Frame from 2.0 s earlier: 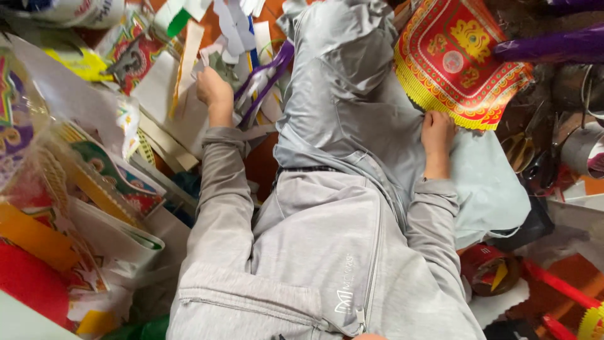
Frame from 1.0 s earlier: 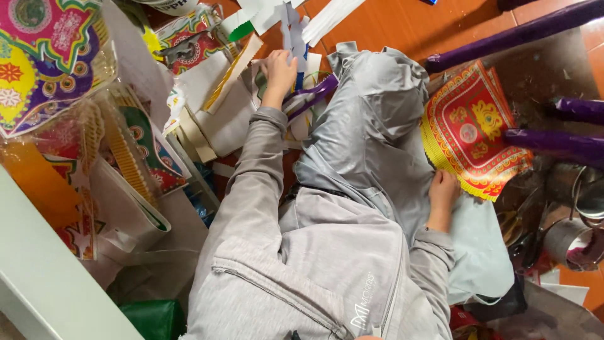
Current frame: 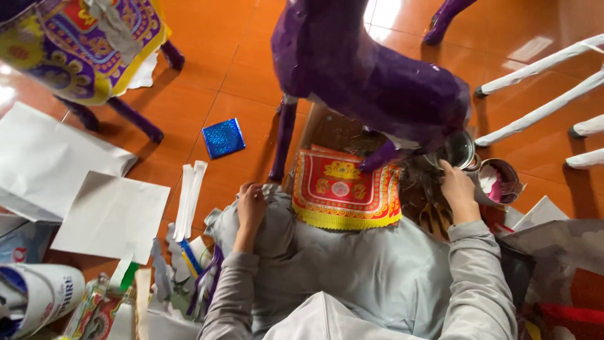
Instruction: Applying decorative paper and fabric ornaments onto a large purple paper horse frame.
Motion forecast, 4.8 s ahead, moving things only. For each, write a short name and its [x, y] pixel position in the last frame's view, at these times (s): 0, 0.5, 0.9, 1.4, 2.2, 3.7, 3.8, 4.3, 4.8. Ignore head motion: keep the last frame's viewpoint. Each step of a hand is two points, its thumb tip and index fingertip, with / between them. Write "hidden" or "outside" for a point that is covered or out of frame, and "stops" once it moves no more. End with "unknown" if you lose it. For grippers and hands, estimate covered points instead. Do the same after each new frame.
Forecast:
long thin glue brush: hidden [453, 144] [465, 147] [496, 145] [310, 14] [296, 142] [329, 155] [296, 138] [415, 173]
left hand: [260, 191]/[260, 186] [259, 188]/[260, 185] [262, 187]/[262, 182] [274, 186]/[264, 170] [267, 180]/[262, 169] stops
right hand: [443, 177]/[442, 159] [461, 164]/[461, 164] [460, 172]/[461, 175] [484, 209]/[471, 201] [328, 86]/[311, 74] [310, 176]/[306, 167] [330, 183]/[327, 174] [305, 176]/[305, 169] [384, 198]/[382, 198]

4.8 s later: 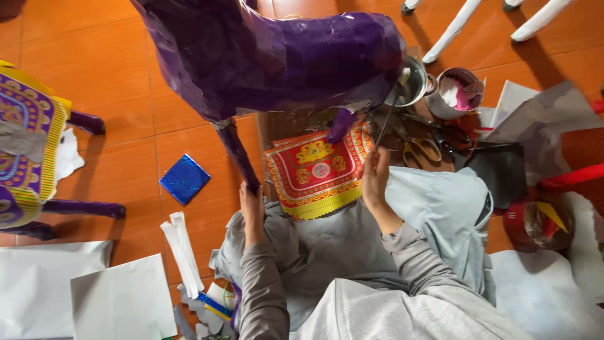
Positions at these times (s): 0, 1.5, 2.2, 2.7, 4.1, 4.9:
long thin glue brush: [388, 115] hidden hidden [365, 113] [369, 96] [395, 99]
left hand: [261, 184]/[249, 177] [249, 183]/[237, 180] [244, 183]/[237, 178] [246, 185]/[237, 182] [259, 181]/[247, 176] [262, 189]/[251, 184]
right hand: [370, 151]/[368, 152] [366, 135]/[362, 133] [355, 134]/[358, 136] [360, 146]/[356, 135] [366, 124]/[360, 126] [405, 117]/[403, 108]

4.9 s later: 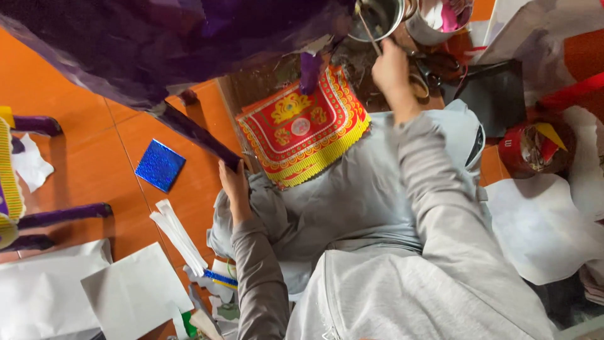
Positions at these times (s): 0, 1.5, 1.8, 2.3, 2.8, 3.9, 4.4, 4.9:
narrow blue foil strip: [220, 278] [220, 278] [220, 278] [220, 278] [190, 259] hidden hidden hidden
left hand: [242, 159]/[228, 156] [167, 245]/[161, 247] [171, 291]/[177, 299] [185, 315]/[188, 317] [203, 254]/[198, 251] [211, 250]/[200, 248] [213, 248]/[198, 247] [212, 245]/[211, 249]
right hand: [382, 52]/[379, 41] [370, 100]/[363, 87] [348, 111]/[342, 102] [352, 96]/[348, 87] [355, 92]/[351, 84] [356, 85]/[353, 77] stops

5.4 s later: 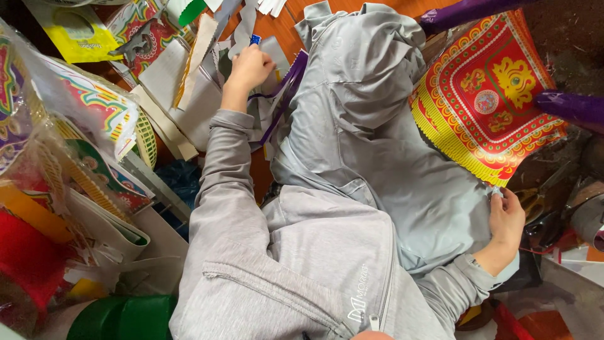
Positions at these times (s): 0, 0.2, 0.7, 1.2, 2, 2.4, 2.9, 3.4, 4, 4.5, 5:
long thin glue brush: hidden hidden hidden hidden [586, 174] [586, 174] [589, 170] outside [593, 171] outside [433, 123]
yellow paper strip with pale back: [277, 74] [277, 78] [269, 65] [276, 43] [200, 62] outside outside outside [504, 141] [392, 153] [379, 175]
left hand: [274, 62]/[267, 64] [268, 73]/[269, 71] [269, 69]/[267, 61] [269, 34]/[266, 28] outside outside [425, 48]/[478, 36] [440, 82]/[448, 74] [411, 21]/[424, 6] [407, 20]/outside [409, 14]/outside
right hand: [495, 194]/[502, 187] [496, 194]/[503, 187] [497, 190]/[504, 183] [495, 193]/[502, 187] [576, 195]/[587, 206] [582, 200]/[593, 206] [564, 181]/[570, 182] outside [576, 178]/[579, 183] [554, 215]/[566, 202] [430, 167]/[439, 151]

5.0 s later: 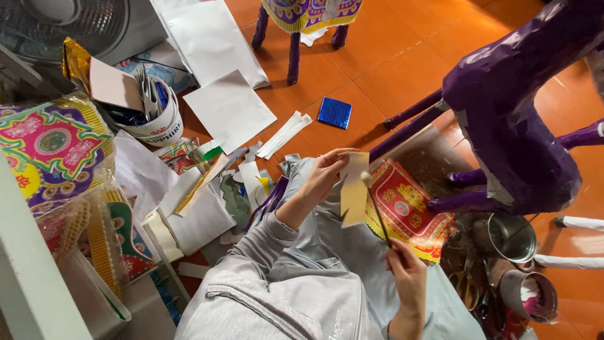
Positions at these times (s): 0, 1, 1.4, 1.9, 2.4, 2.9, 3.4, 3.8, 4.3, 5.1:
long thin glue brush: [378, 213] [395, 200] [374, 200] [397, 204] [421, 194] [420, 193] [380, 211] [378, 208] [504, 259] [505, 254]
yellow paper strip with pale back: [354, 189] [367, 196] [367, 195] [362, 200] [379, 219] [369, 189] [357, 164] [363, 172] [364, 181] [358, 192]
left hand: [346, 157]/[357, 151] [357, 183]/[367, 161] [356, 188]/[365, 168] [356, 188]/[367, 164] [374, 204]/[382, 199] [351, 169]/[358, 168] [336, 152]/[347, 147] [338, 157]/[346, 151] [352, 172]/[359, 165] [353, 197]/[359, 181]
right hand: [391, 253]/[392, 240] [397, 242]/[396, 227] [386, 240]/[384, 227] [398, 237]/[392, 230] [395, 225]/[393, 225] [407, 229]/[408, 222] [392, 246]/[389, 230] [387, 245]/[387, 230] [488, 282]/[497, 271] [479, 257]/[499, 255]

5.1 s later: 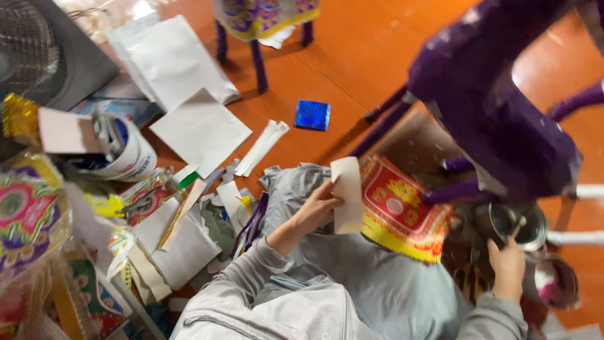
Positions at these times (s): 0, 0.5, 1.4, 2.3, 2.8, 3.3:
long thin glue brush: [515, 233] [515, 250] [506, 242] stops
yellow paper strip with pale back: [347, 195] [353, 208] [404, 237] [454, 211] [463, 203] [466, 194]
left hand: [342, 201]/[347, 182] [348, 210]/[355, 185] [379, 243]/[405, 223] [393, 181]/[406, 175] [473, 188]/[524, 147] [485, 180]/[533, 148]
right hand: [489, 239]/[510, 234] [508, 258]/[513, 256] [421, 229]/[410, 195] [455, 215]/[451, 205] [472, 203]/[466, 195] [454, 199]/[457, 195]

